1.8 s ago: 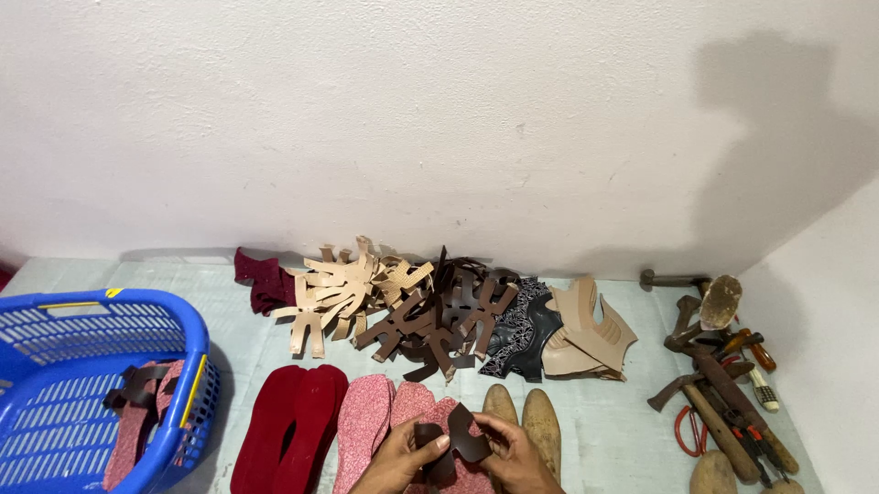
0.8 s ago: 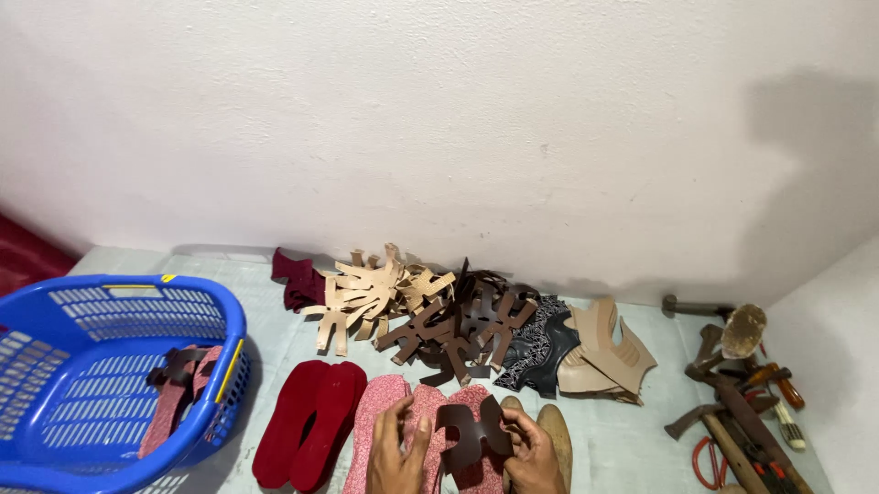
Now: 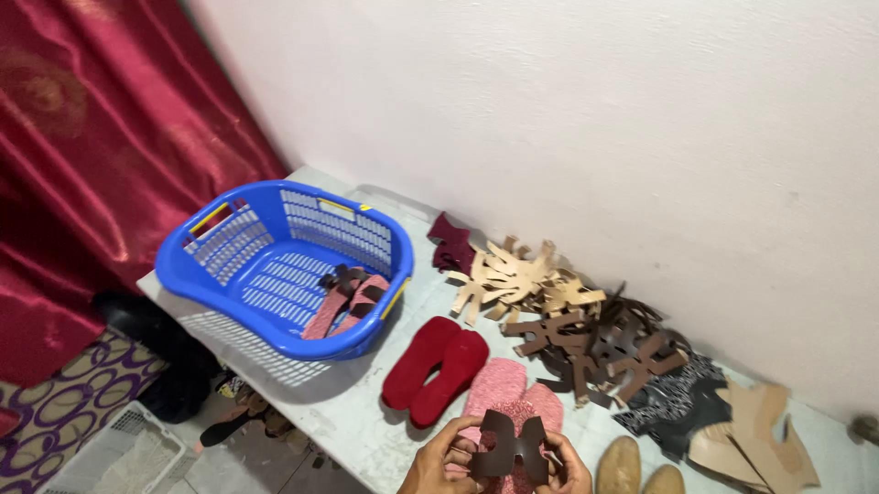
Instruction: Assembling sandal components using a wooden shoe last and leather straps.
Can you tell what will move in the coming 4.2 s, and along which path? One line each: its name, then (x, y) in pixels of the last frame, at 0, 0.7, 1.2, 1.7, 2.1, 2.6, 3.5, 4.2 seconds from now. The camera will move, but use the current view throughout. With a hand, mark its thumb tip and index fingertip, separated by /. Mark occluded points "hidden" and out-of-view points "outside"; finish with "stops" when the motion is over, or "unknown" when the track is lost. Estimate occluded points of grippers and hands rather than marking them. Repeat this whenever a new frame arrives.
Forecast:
pink sandal with brown strap: (510, 464) (347, 461) (303, 400) (308, 333) (317, 304) (336, 305) (338, 310) (342, 311)
left hand: (474, 491)/(478, 424) (258, 477)/(276, 435) (221, 402)/(241, 362) (242, 314)/(255, 277) (262, 266)/(274, 242) (302, 263)/(302, 239) (301, 276)/(298, 248) (298, 319)/(319, 309)
right hand: (531, 474)/(539, 435) (317, 458)/(324, 424) (269, 380)/(279, 356) (275, 295)/(284, 277) (280, 271)/(299, 257) (306, 285)/(315, 281) (314, 292)/(338, 276) (306, 301)/(333, 297)

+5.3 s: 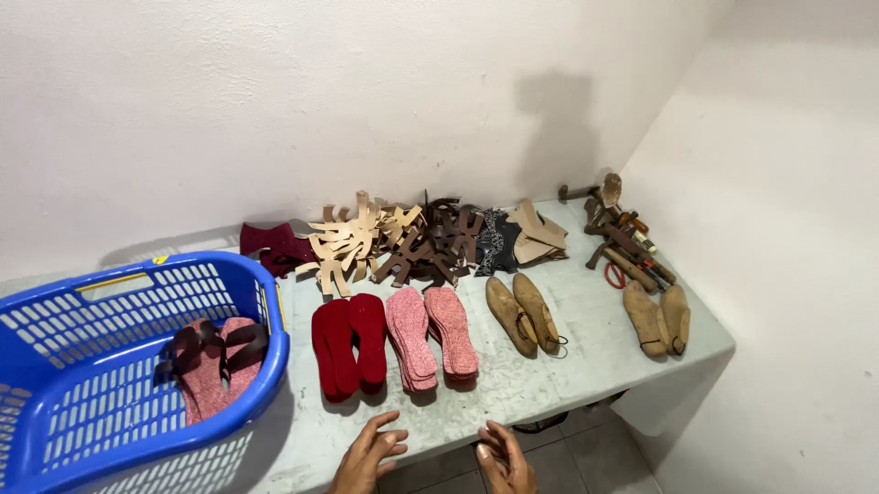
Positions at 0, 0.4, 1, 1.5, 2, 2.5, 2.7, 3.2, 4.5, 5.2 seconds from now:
pink patterned insole: (450, 331) (450, 331) (450, 331) (450, 331) (459, 325) (470, 313) (478, 326) (503, 318) (513, 294) (481, 284)
wooden shoe last: (537, 313) (537, 313) (537, 313) (537, 313) (537, 313) (537, 313) (537, 313) (549, 311) (537, 295) (481, 321)
left hand: (391, 428)/(395, 414) (436, 397)/(439, 388) (436, 322)/(443, 327) (449, 318)/(444, 323) (455, 317)/(448, 326) (466, 318)/(456, 313) (477, 332)/(466, 325) (504, 321)/(494, 315) (516, 295)/(495, 287) (508, 293)/(468, 279)
right hand: (487, 441)/(494, 425) (520, 432)/(524, 409) (513, 345)/(512, 329) (483, 317)/(480, 306) (472, 319)/(475, 311) (490, 301)/(490, 300) (514, 309)/(515, 306) (568, 315)/(573, 312) (571, 301)/(559, 290) (522, 331)/(509, 315)

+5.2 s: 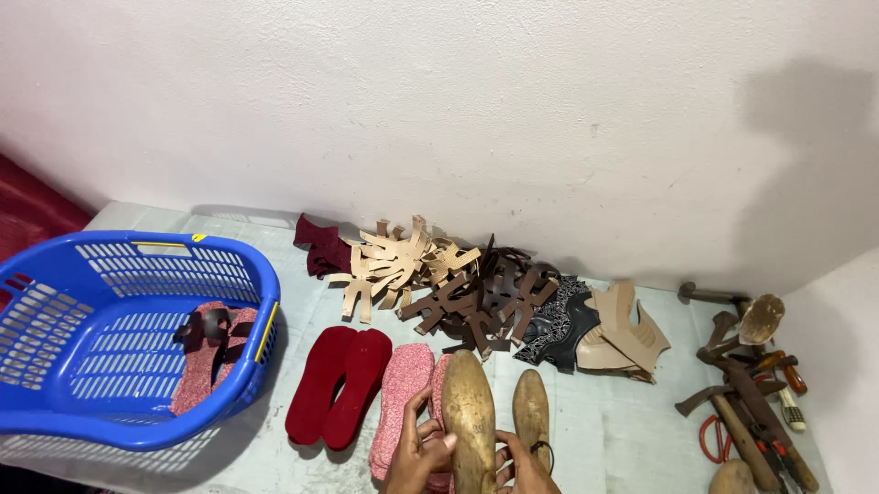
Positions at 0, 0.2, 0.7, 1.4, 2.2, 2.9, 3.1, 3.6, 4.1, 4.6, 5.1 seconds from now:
pink patterned insole: (439, 405) (418, 411) hidden hidden hidden hidden hidden hidden hidden hidden hidden
wooden shoe last: (468, 419) (452, 420) (423, 400) (395, 358) (388, 344) (384, 344) (389, 349) (400, 372) (405, 380) (394, 374) (413, 395)
left hand: (452, 442)/(427, 390) (453, 466)/(404, 380) (407, 453)/(401, 377) (368, 366)/(350, 308) (369, 342)/(339, 303) (343, 332)/(335, 311) (340, 331)/(341, 318) (352, 358)/(362, 314) (365, 362)/(370, 325) (379, 371)/(359, 334) (384, 386)/(389, 379)
right hand: (489, 473)/(492, 437) (466, 479)/(476, 433) (428, 454)/(452, 408) (391, 431)/(436, 366) (410, 415)/(436, 370) (431, 439)/(440, 444) (425, 432)/(431, 433) (456, 404)/(455, 402) (448, 401)/(451, 403) (481, 363)/(485, 369) (507, 323)/(524, 324)

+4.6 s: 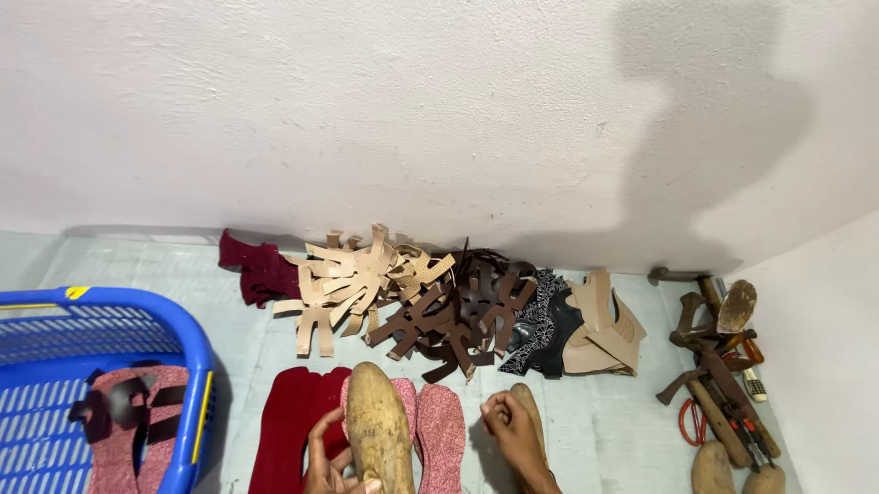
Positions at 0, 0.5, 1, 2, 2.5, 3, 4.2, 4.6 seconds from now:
wooden shoe last: (379, 432) (394, 420) (400, 414) (397, 435) (408, 458) (416, 460) (420, 472) (422, 486)
brown H-shaped leather strap: (497, 314) (497, 314) (494, 302) (501, 379) (508, 438) (409, 454) (422, 443) (431, 468)
left hand: (376, 462)/(335, 405) (364, 440)/(366, 423) (374, 441)/(367, 416) (386, 487)/(365, 425) outside/(373, 433) outside/(369, 430) outside/(348, 420) outside/(378, 434)
right hand: (483, 406)/(486, 410) (492, 341)/(509, 339) (490, 341)/(504, 339) (518, 367)/(515, 357) (582, 416)/(580, 382) (497, 436)/(499, 425) (470, 455)/(473, 436) (479, 459)/(498, 427)

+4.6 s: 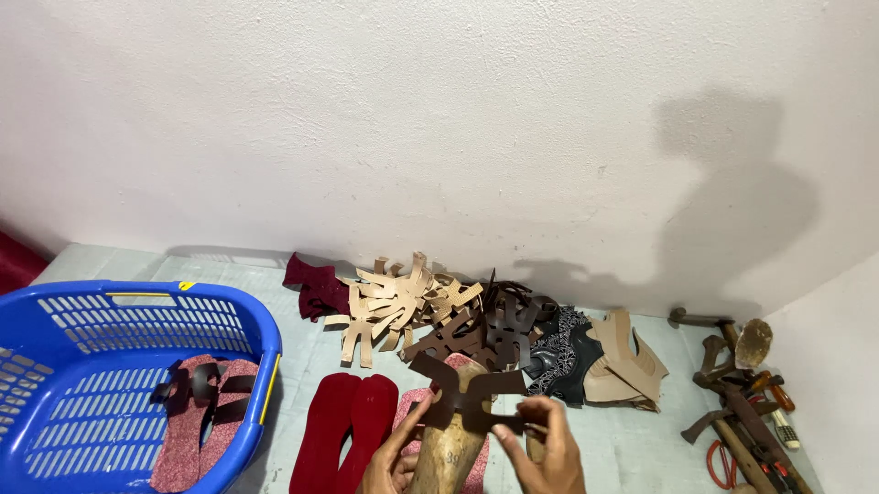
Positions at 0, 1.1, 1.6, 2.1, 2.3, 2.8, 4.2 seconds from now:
pink patterned insole: (457, 361) (469, 368) (472, 371) (473, 374) (474, 375) (476, 380) (473, 366)
wooden shoe last: (453, 435) (459, 441) (461, 442) (461, 445) (463, 447) (466, 447) (464, 440)
brown H-shaped leather strap: (461, 397) (460, 413) (460, 414) (460, 416) (462, 419) (466, 425) (465, 410)
left hand: (436, 461)/(419, 394) (444, 469)/(421, 397) (441, 470)/(424, 402) (434, 465)/(423, 404) (430, 464)/(427, 410) (426, 465)/(434, 414) (446, 471)/(431, 396)
right hand: (501, 423)/(519, 403) (499, 414)/(502, 411) (508, 413)/(509, 407) (515, 412)/(509, 408) (517, 412)/(512, 411) (520, 415)/(513, 417) (511, 414)/(507, 398)

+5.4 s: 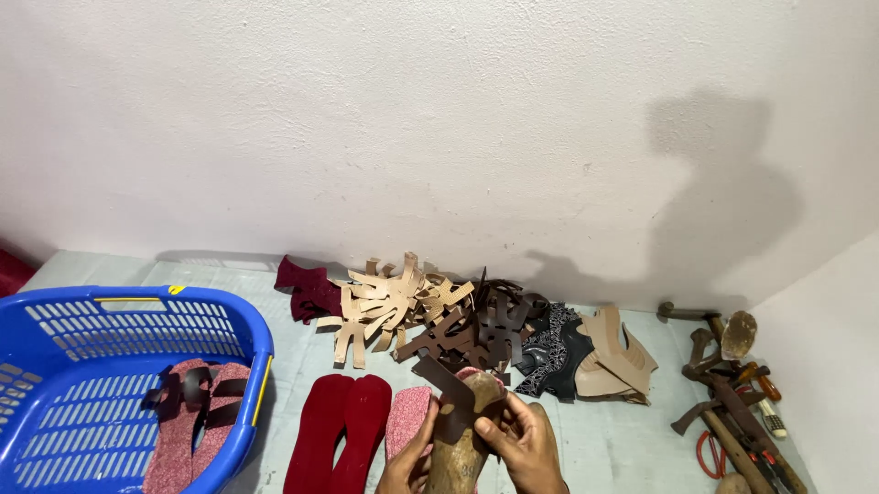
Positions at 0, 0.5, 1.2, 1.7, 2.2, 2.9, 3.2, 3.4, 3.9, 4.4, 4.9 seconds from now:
pink patterned insole: (470, 372) (473, 369) (474, 379) (472, 381) (465, 396) (461, 400) (464, 396) (464, 400) (455, 402) (456, 418) (449, 416)
brown H-shaped leather strap: (463, 409) (469, 409) (475, 413) (477, 423) (473, 437) (471, 442) (474, 439) (473, 439) (473, 441) (462, 446) (458, 448)
left hand: (448, 464)/(432, 402) (460, 466)/(433, 398) (444, 455)/(427, 409) (448, 421)/(434, 372) (444, 401)/(447, 403) (434, 406)/(431, 380) (439, 402)/(434, 379) (442, 404)/(438, 384) (443, 408)/(454, 407) (468, 457)/(452, 426) (434, 447)/(426, 422)
right hand: (479, 416)/(481, 394) (463, 425)/(487, 392) (474, 427)/(490, 405) (468, 436)/(488, 399) (461, 454)/(479, 409) (466, 460)/(478, 408) (466, 457)/(481, 405) (467, 456)/(482, 406) (462, 456)/(479, 408) (446, 477)/(458, 424) (467, 473)/(483, 412)

